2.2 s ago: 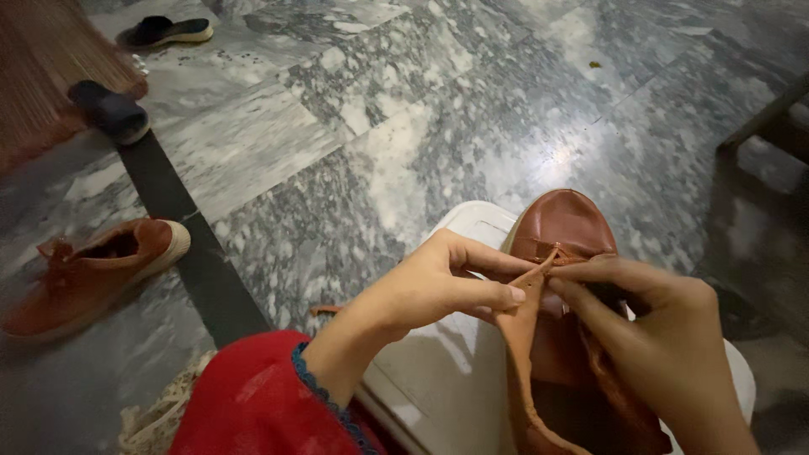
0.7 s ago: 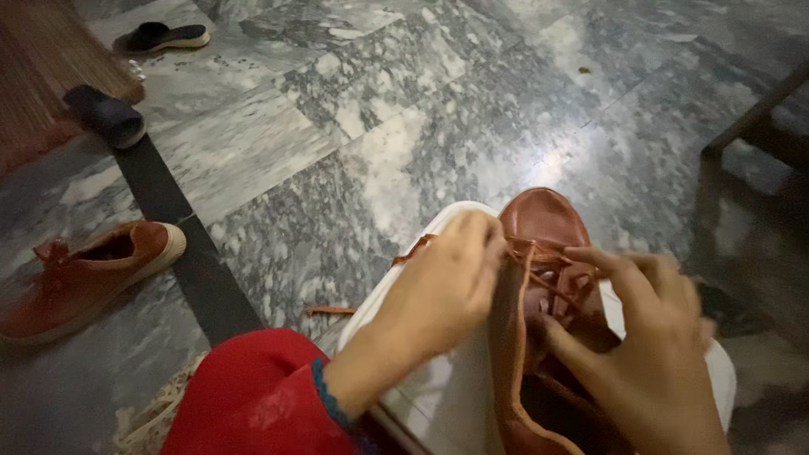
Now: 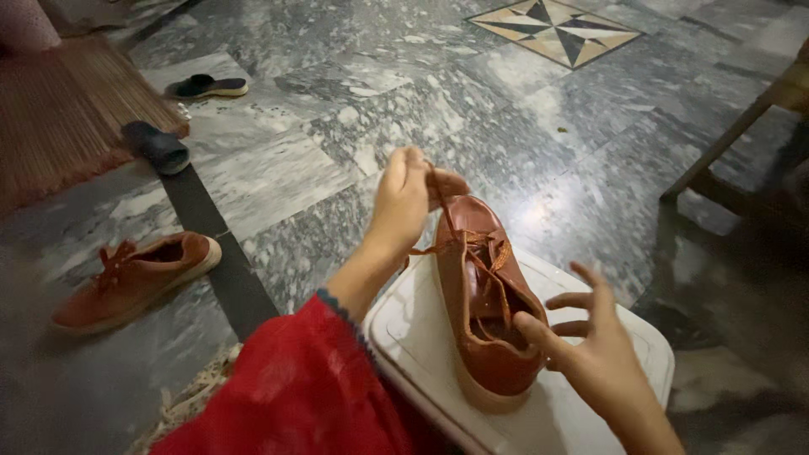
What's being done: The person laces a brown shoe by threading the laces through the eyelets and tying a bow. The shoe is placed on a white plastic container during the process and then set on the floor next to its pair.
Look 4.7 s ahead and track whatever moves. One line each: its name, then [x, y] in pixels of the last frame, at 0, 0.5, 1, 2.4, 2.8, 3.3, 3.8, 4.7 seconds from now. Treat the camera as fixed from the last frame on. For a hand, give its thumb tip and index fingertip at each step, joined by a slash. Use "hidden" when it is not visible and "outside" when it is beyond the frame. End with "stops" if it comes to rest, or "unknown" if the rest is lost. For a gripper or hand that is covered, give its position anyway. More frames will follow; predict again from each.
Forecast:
brown leather shoe: [487, 301] [499, 308] [505, 309] [494, 312] [489, 312] [489, 312] [493, 298] [490, 308]
brown shoelace: [458, 240] [455, 223] [417, 201] [463, 193] [563, 218] [528, 209] [443, 148] [495, 243]
left hand: [415, 151]/[433, 166] [404, 92]/[416, 108] outside [475, 100]/[471, 121] [591, 133]/[602, 145] [517, 133]/[508, 98] outside [519, 171]/[526, 190]
right hand: [517, 315]/[572, 262] [498, 375]/[538, 362] [501, 359]/[537, 353] [496, 251]/[517, 213] [571, 194]/[548, 194] [540, 246]/[521, 257] [504, 300]/[506, 281] [536, 292]/[530, 292]

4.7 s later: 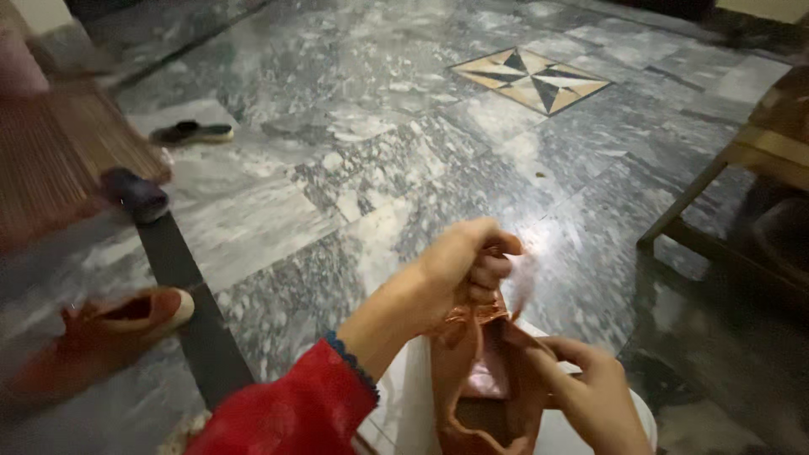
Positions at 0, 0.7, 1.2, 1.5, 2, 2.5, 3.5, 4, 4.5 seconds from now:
brown leather shoe: [485, 373] [491, 385] [506, 387] [508, 388] [525, 396] [525, 396] [514, 381] [519, 387] [521, 382]
brown shoelace: [487, 307] [420, 332] [524, 323] [525, 320] [583, 307] [593, 335] [424, 330] [438, 333] [525, 312]
left hand: [509, 231]/[517, 250] [562, 264]/[530, 300] [540, 285]/[516, 305] [532, 280]/[515, 301] [552, 288]/[548, 275] [561, 331]/[558, 316] [551, 295]/[550, 297] [565, 336]/[567, 331] [510, 308]/[511, 309]
right hand: [534, 352]/[528, 350] [534, 355]/[535, 325] [520, 358]/[537, 313] [535, 353]/[535, 335] [641, 337]/[618, 360] [628, 310]/[601, 300] [536, 312]/[557, 275] [568, 378]/[584, 368] [603, 368]/[588, 362]

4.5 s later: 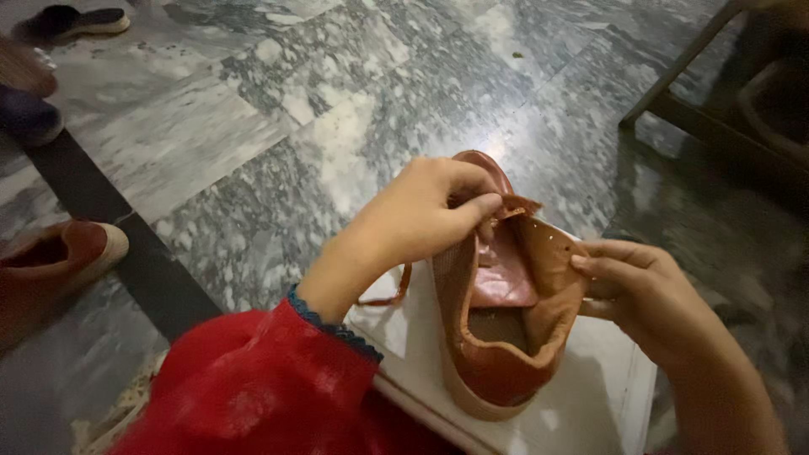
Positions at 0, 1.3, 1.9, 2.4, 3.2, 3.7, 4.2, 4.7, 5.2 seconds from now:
brown shoelace: [512, 207] [516, 207] [518, 205] [518, 213] [503, 213] [522, 221] [385, 243] stops
left hand: [495, 204]/[494, 206] [498, 201]/[499, 210] [503, 200]/[502, 212] [503, 208]/[502, 218] [506, 228]/[506, 234] [524, 242]/[519, 234] [531, 237]/[532, 223] [543, 253]/[532, 242] [540, 226]/[544, 215]
right hand: [583, 260]/[565, 256] [578, 240]/[558, 246] [544, 234]/[546, 232] [545, 229]/[529, 241] [563, 237]/[534, 247] [579, 243]/[552, 245] [580, 241]/[555, 246] [580, 246]/[554, 253] [578, 246]/[550, 253]

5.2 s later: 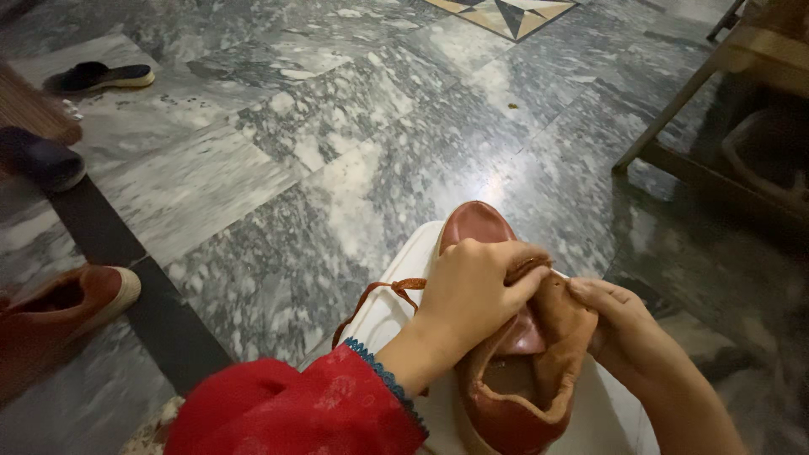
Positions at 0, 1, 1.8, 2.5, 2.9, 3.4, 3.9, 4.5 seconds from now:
brown shoelace: [402, 286] [398, 287] [396, 283] [405, 281] [406, 282] [415, 288] [516, 263] [513, 261]
left hand: [547, 268]/[549, 258] [547, 297]/[527, 290] [542, 281]/[526, 278] [536, 282]/[528, 275] [541, 273]/[531, 264] [557, 279]/[534, 273] [525, 283]/[524, 274] [525, 288]/[519, 279]
right hand: [580, 284]/[554, 290] [575, 278]/[554, 291] [571, 283]/[547, 286] [562, 280]/[541, 275] [559, 276]/[544, 272] [555, 285]/[547, 279] [549, 292]/[540, 280] [550, 293]/[535, 283]

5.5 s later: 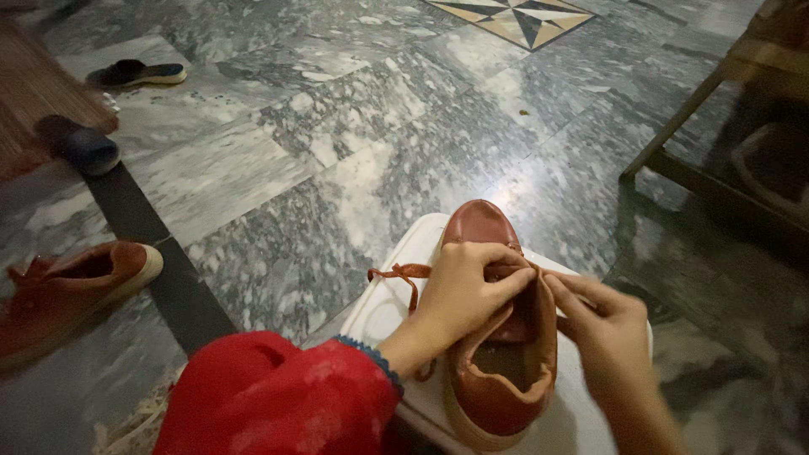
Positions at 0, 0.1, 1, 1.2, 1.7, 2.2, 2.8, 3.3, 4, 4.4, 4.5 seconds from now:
brown shoelace: [408, 272] [407, 270] [409, 269] [414, 266] [534, 274] [411, 275] [496, 263] [505, 272] [399, 270] stops
left hand: [530, 270]/[526, 263] [531, 271]/[526, 264] [548, 292]/[549, 252] [558, 292]/[541, 259] [535, 290]/[529, 270] [517, 315]/[509, 294] [495, 293]/[501, 270] [516, 284]/[512, 270] [526, 297]/[510, 286] [521, 282]/[512, 279] [521, 281]/[517, 277]
right hand: [553, 285]/[542, 276] [553, 279]/[539, 274] [540, 273]/[527, 269] [545, 268]/[524, 260] [600, 270]/[580, 265] [595, 261]/[575, 254] [527, 291]/[524, 277] [545, 287]/[534, 278] stops

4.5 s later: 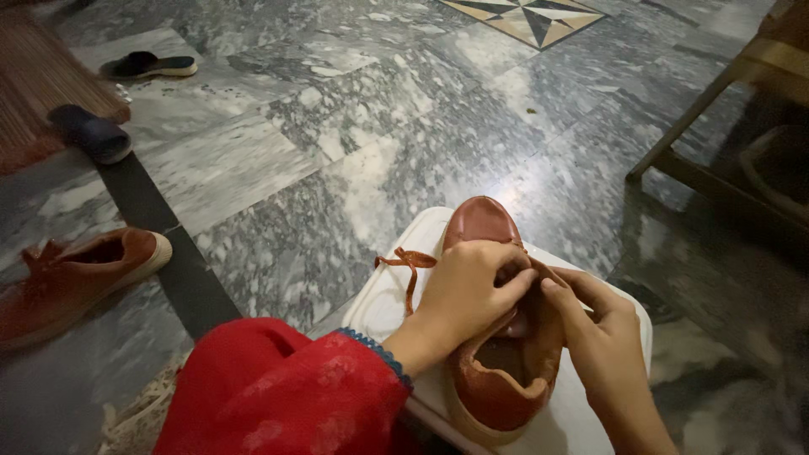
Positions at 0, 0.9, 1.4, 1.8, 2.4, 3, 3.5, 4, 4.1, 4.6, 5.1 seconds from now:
brown leather shoe: [498, 320] [508, 326] [508, 324] [504, 327] [496, 336] [494, 335] [497, 334] [519, 313] [523, 315] [507, 308] [493, 301]
brown shoelace: [411, 260] [415, 266] [414, 265] [410, 267] [406, 261] [407, 263] [395, 276] [429, 243] [415, 252] [496, 251] [507, 229]
left hand: [531, 271]/[527, 268] [530, 274]/[527, 267] [531, 273]/[529, 266] [539, 279]/[543, 263] [531, 273]/[542, 258] [519, 295]/[523, 285] [512, 271]/[526, 267] [563, 255]/[564, 243] [545, 249]/[544, 229] [476, 259]/[461, 236] [570, 163]/[570, 154]
right hand: [553, 282]/[538, 266] [552, 272]/[543, 269] [549, 271]/[538, 270] [562, 263]/[533, 266] [570, 279]/[552, 275] [566, 279]/[551, 281] [553, 262]/[541, 259] [591, 263]/[579, 248] [594, 264]/[585, 253] [542, 282]/[546, 255] [551, 188]/[527, 197]

